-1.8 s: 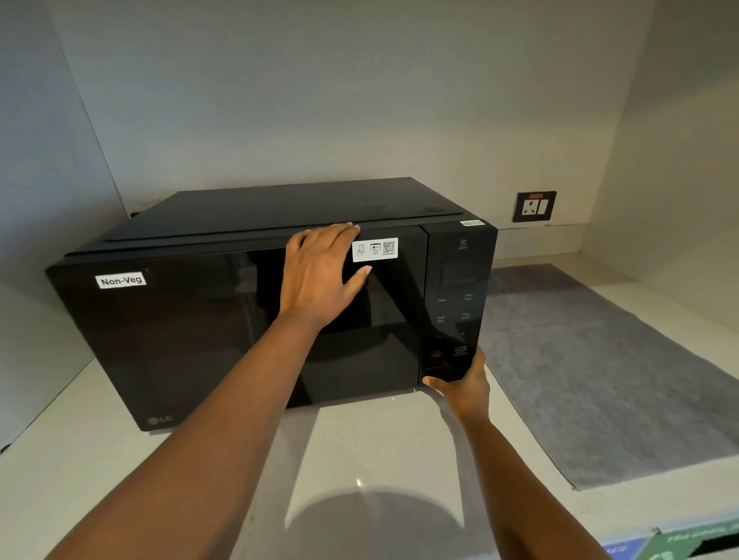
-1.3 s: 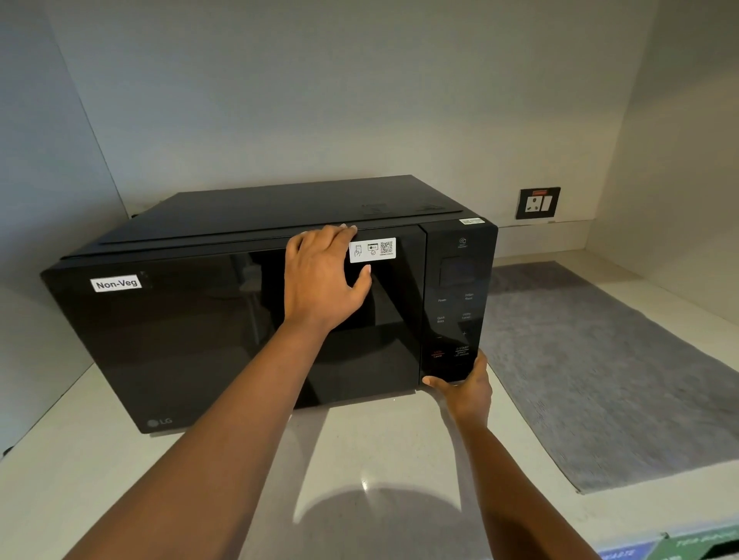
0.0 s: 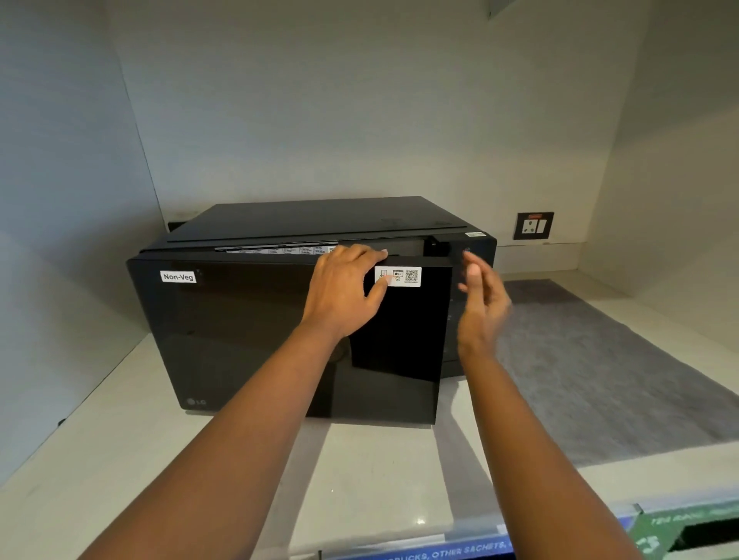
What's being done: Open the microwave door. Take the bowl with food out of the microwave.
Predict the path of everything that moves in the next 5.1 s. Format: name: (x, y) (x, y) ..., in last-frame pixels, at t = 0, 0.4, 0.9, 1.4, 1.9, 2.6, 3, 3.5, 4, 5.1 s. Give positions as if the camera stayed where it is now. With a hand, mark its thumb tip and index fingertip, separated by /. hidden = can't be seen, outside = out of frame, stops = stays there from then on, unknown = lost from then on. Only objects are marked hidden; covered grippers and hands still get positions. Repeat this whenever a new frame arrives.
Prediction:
black microwave door: (296, 339) (293, 343) (294, 367) (237, 437) (92, 498) (70, 506) (62, 451) stops
left hand: (387, 273)/(383, 247) (377, 271)/(382, 249) (364, 255)/(357, 283) (239, 317)/(209, 289) (92, 379)/(92, 295) (90, 308)/(61, 296) (222, 265)/(225, 279) (257, 306)/(265, 302) (261, 301)/(265, 301) (284, 305)/(282, 308)
right hand: (470, 266)/(469, 251) (420, 268)/(416, 257) (411, 294)/(396, 279) (311, 404)/(269, 384) outside outside (199, 381)/(168, 358) (308, 311)/(298, 308) (326, 293)/(326, 300) (333, 299)/(334, 303)

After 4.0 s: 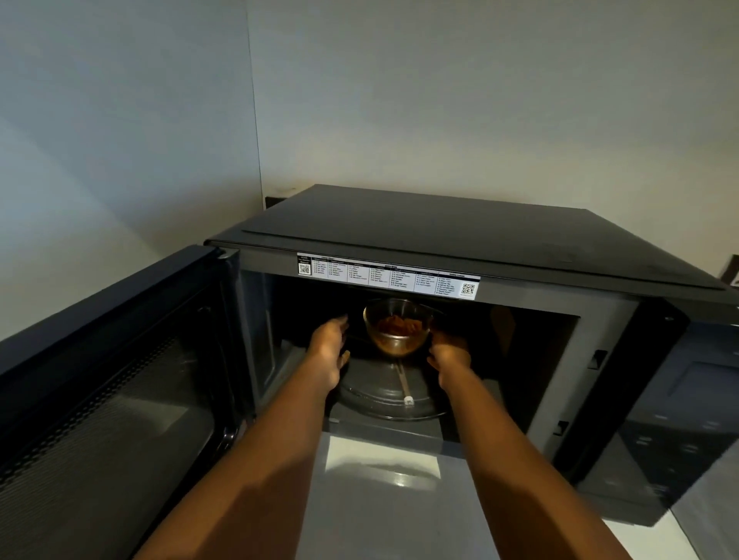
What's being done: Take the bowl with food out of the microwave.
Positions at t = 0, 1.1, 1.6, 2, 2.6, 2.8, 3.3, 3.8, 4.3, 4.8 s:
glass bowl of orange food: (397, 329) (405, 339) (428, 398) (494, 478) outside outside outside outside outside outside
left hand: (344, 319)/(349, 317) (372, 332)/(369, 334) (389, 377)/(397, 360) (435, 444)/(439, 417) (663, 546)/(638, 494) (721, 552)/(697, 499) unknown
right hand: (428, 324)/(425, 331) (438, 338)/(437, 342) (473, 382)/(463, 380) (557, 463)/(542, 454) outside outside outside outside outside outside

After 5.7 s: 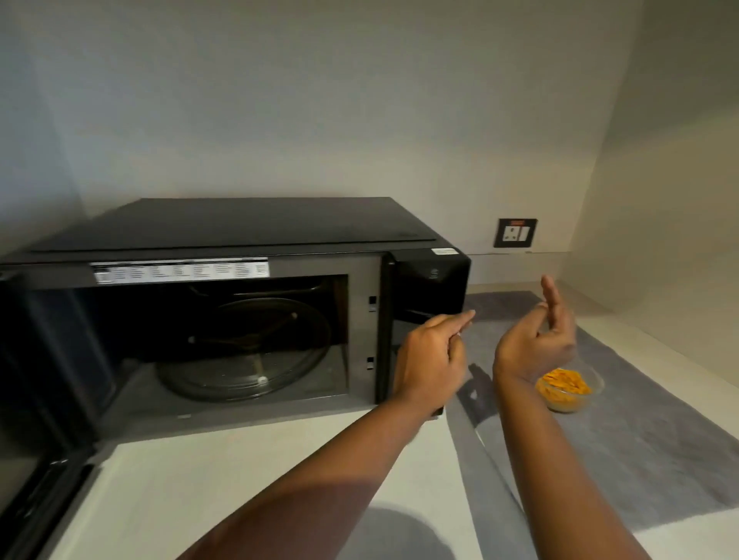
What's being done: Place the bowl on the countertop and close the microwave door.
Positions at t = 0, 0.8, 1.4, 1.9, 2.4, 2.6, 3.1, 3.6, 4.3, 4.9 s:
black microwave door: (28, 433) (28, 433) outside outside (151, 486) (233, 420) (264, 370) (258, 353) (257, 351) (255, 347)
left hand: (452, 334)/(468, 307) outside outside outside outside/(9, 350) (75, 344)/(72, 334) (178, 276)/(115, 292) (179, 261)/(166, 280) (230, 291)/(209, 243) (233, 284)/(209, 246)
right hand: (545, 308)/(549, 276) (88, 318)/(26, 256) outside outside outside outside/(45, 417) (264, 341)/(249, 288) (296, 298)/(281, 262) (301, 290)/(330, 242) (301, 282)/(331, 245)

